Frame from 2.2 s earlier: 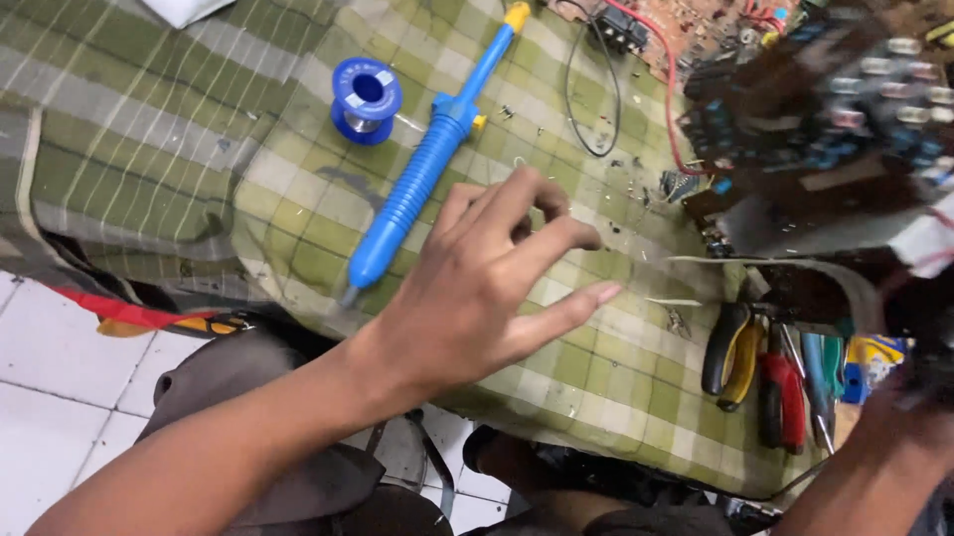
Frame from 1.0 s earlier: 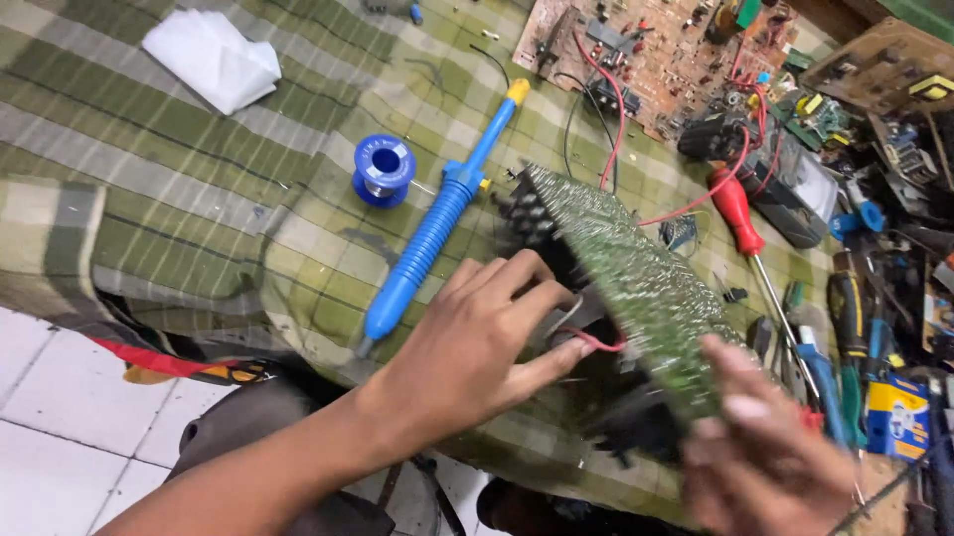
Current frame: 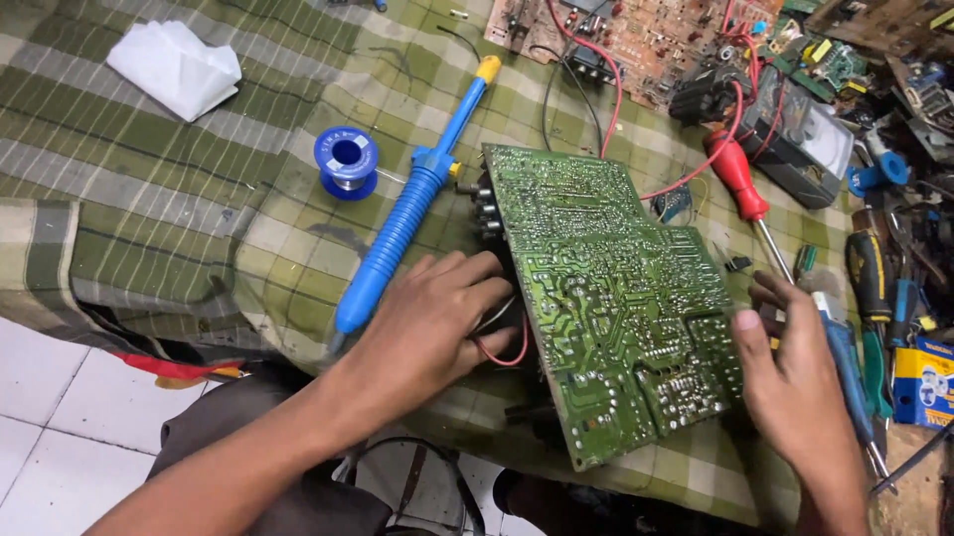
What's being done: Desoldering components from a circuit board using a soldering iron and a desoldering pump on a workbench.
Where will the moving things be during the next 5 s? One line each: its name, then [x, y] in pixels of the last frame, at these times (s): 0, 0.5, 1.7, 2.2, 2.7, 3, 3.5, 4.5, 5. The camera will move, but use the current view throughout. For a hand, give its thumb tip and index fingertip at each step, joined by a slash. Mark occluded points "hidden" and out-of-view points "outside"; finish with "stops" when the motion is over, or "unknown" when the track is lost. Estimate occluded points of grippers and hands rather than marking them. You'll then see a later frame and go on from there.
green circuit board: [604, 290] [618, 294] [649, 235] [660, 238] [645, 263] [623, 247] stops
blue solder wire spool: [347, 161] [347, 161] [347, 161] [347, 161] [347, 161] [347, 161] [352, 161] [530, 377] [475, 348]
left hand: [510, 341]/[502, 307] [513, 337]/[533, 282] [533, 288]/[519, 242] [531, 269]/[548, 228] [550, 294]/[560, 257] [502, 293]/[518, 229] [383, 196]/[339, 93] [574, 465]/[584, 355] [549, 411]/[553, 340]
right hand: [744, 312]/[761, 278] [758, 312]/[740, 281] [802, 362]/[865, 289] [779, 354]/[833, 283] [733, 350]/[771, 277] [734, 333]/[765, 275] [755, 332]/[768, 279] [648, 364]/[647, 351] [798, 263]/[804, 264]

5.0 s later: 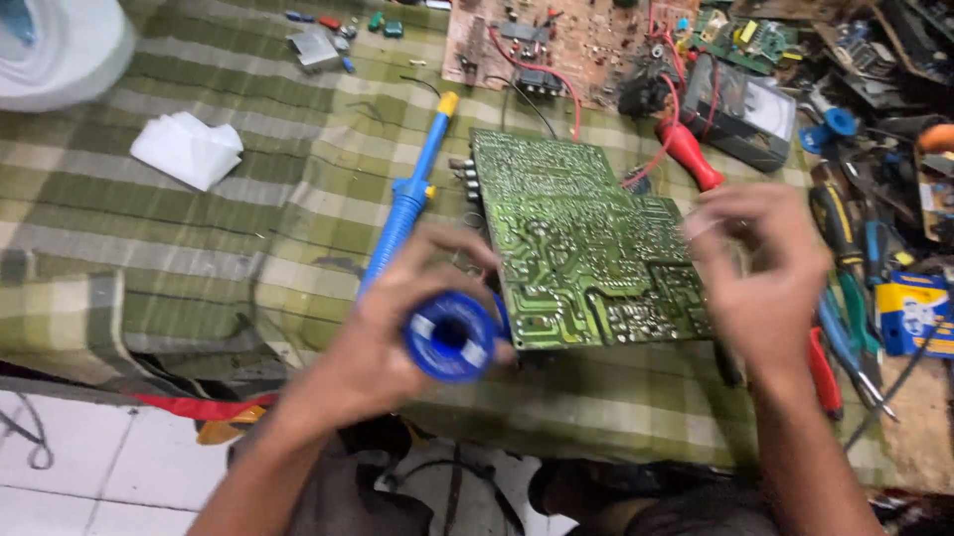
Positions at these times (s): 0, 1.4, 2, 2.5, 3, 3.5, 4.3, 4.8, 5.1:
blue solder wire spool: [452, 335] [426, 268] [428, 276] [426, 275] [423, 270] [428, 272] stops
orange soldering iron: [936, 138] [834, 169] [647, 300] [636, 304] [625, 310] [616, 314] [602, 327] [595, 327] [594, 327]
left hand: [501, 363]/[495, 307] [448, 281]/[433, 229] [459, 293]/[444, 233] [457, 293]/[438, 234] [449, 286]/[434, 223] [453, 292]/[438, 231] stops
right hand: [708, 219]/[710, 219] [862, 210]/[825, 181] [694, 319]/[712, 315] [685, 328]/[702, 324] [670, 339]/[683, 331] [664, 345]/[677, 341] [644, 366]/[652, 364] [638, 370]/[641, 365] [637, 368]/[640, 363]

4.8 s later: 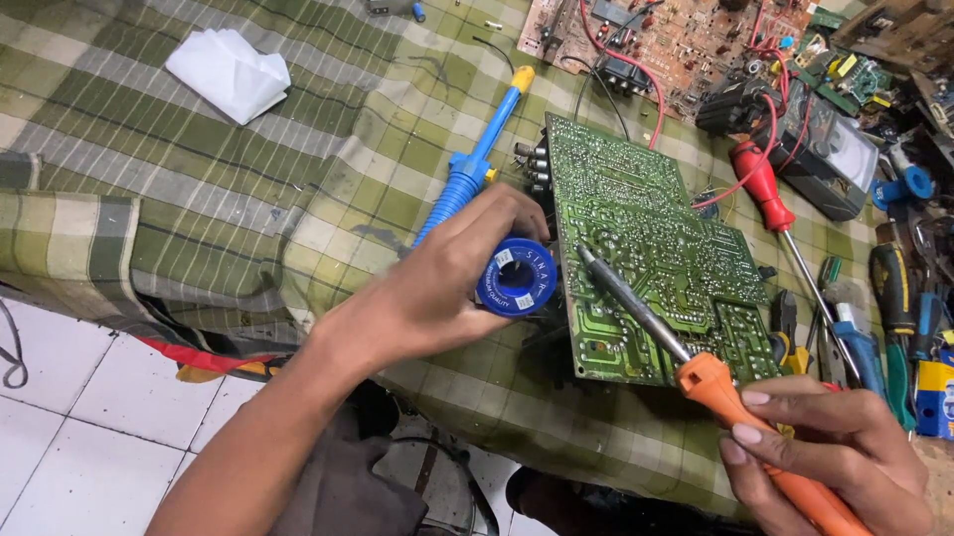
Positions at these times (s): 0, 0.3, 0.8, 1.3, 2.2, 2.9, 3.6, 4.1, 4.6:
blue solder wire spool: [517, 277] [518, 277] [516, 275] [512, 272] [435, 197] [379, 191] [360, 194] stops
blue desoldering pump: [462, 182] [462, 182] [462, 182] [462, 182] [462, 182] [462, 182] [467, 192] [529, 206] [622, 495]
orange soldering iron: [710, 383] [708, 382] [707, 383] [706, 382] [725, 376] [739, 386] [912, 365] outside outside
left hand: [535, 298]/[544, 232] [534, 300]/[542, 234] [535, 297]/[542, 236] [531, 292]/[539, 225] [469, 218]/[445, 158] [409, 229]/[368, 143] [476, 232]/[438, 204] [482, 268]/[468, 209] [571, 444]/[561, 473]
right hand: [733, 433]/[743, 430] [733, 430]/[743, 428] [731, 432]/[745, 430] [727, 430]/[745, 428] [749, 422]/[770, 428] [766, 430]/[778, 431] [952, 421]/outside outside outside

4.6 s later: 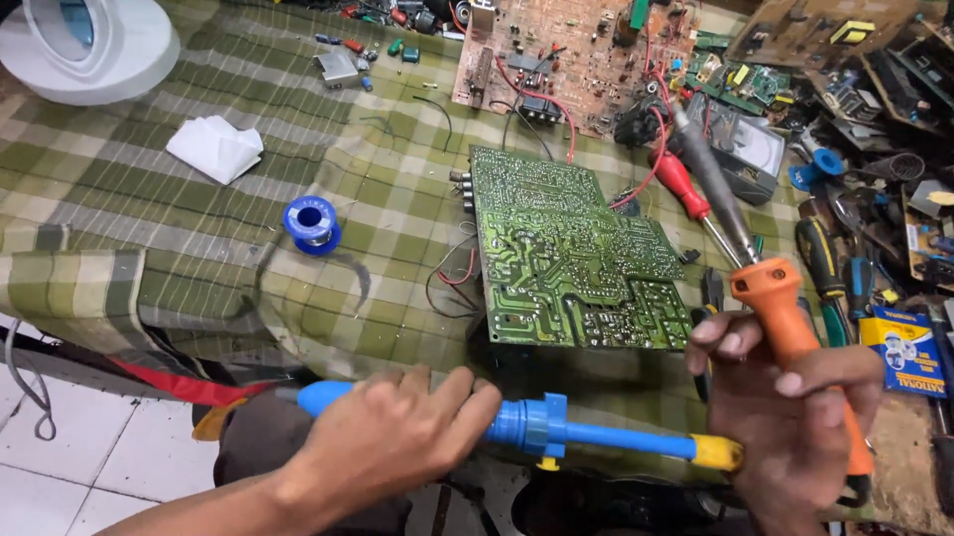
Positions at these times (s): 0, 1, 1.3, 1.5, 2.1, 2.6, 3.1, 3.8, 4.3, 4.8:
blue desoldering pump: [510, 423] [537, 314] [411, 121] [358, 127] [331, 170] [364, 205] [364, 208] [355, 202] [271, 164] [263, 157]
orange soldering iron: [771, 292] [881, 271] [698, 225] [661, 236] [691, 284] [651, 335] [637, 334] [597, 338] [583, 332] [572, 330]
left hand: [463, 384]/[457, 408] [570, 371]/[511, 339] [364, 97]/[450, 147] [294, 116]/[408, 160] [278, 186]/[394, 190] [313, 220]/[420, 230] [313, 222]/[420, 232] [302, 202]/[398, 224] [210, 172]/[329, 184] [200, 166]/[319, 177]
right hand: [823, 397]/[791, 391] [930, 388]/[878, 330] [644, 290]/[662, 282] [598, 302]/[624, 285] [704, 328]/[730, 315] [688, 365]/[699, 350] [669, 359]/[681, 352] [624, 369]/[635, 365] [607, 361]/[620, 357] [590, 361]/[606, 364]

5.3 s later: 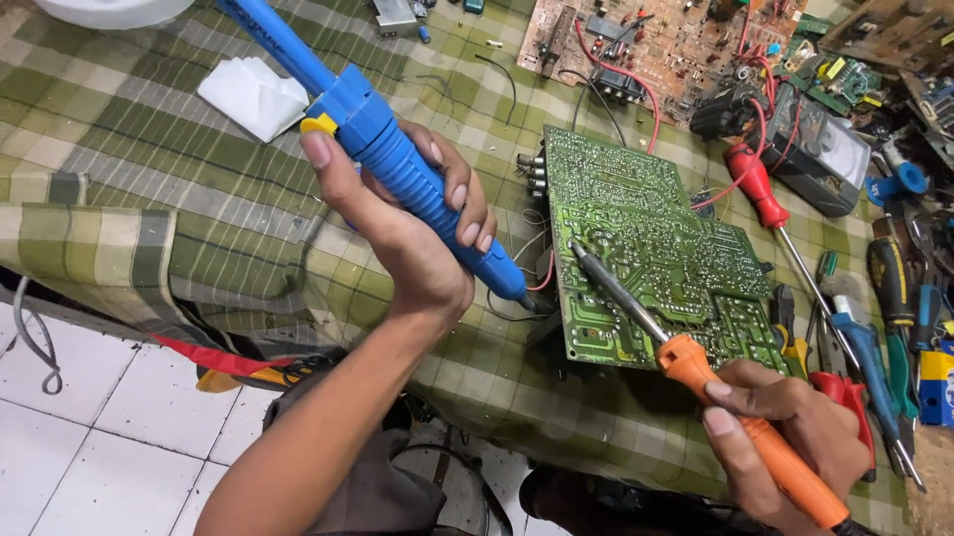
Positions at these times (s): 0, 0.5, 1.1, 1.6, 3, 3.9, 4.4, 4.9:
blue desoldering pump: [373, 137] [370, 133] [374, 125] [463, 43] [564, 49] [569, 201] [576, 464] outside
orange soldering iron: [686, 362] [686, 363] [691, 361] [703, 364] [703, 367] outside outside [863, 482]
left hand: [310, 151]/[440, 167] [316, 145]/[440, 165] [322, 141]/[443, 161] [398, 10]/[508, 71] [532, 2]/[574, 83] [581, 249]/[543, 197] [522, 432]/[542, 436] [654, 527]/outside
right hand: [713, 405]/[724, 404] [708, 405]/[719, 404] [722, 403]/[730, 402] [733, 410]/[740, 409] [730, 410]/[746, 418] outside outside outside

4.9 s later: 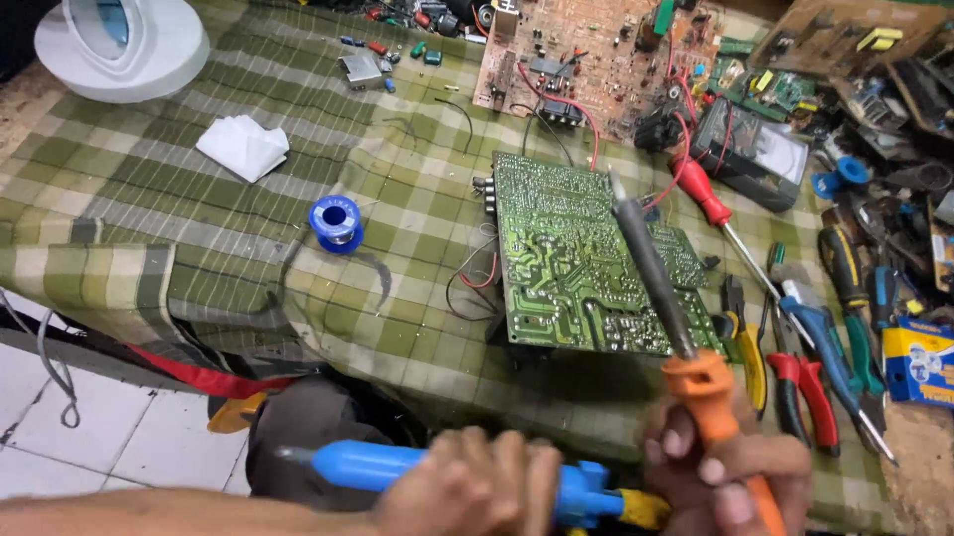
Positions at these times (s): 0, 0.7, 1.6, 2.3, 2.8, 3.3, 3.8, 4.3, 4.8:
blue desoldering pump: [507, 484] [484, 148] [352, 100] [343, 106] [357, 100] [379, 98] [420, 99] [412, 80] [444, 153]
orange soldering iron: [702, 387] [771, 289] [635, 317] [622, 317] [628, 315] [630, 314] [631, 315] [643, 321] [728, 267]
left hand: [547, 450]/[519, 482] [519, 218]/[526, 191] [292, 93]/[400, 118] [290, 109]/[395, 127] [300, 106]/[405, 116] [324, 91]/[415, 106] [371, 80]/[447, 107] [367, 64]/[443, 94] [472, 170]/[460, 159]
right hand: [721, 487]/[715, 478] [798, 344]/[820, 299] [666, 336]/[677, 337] [651, 335]/[658, 336] [656, 335]/[671, 339] [659, 331]/[674, 335] [659, 334]/[674, 338] [675, 347]/[682, 338] [728, 298]/[737, 290]

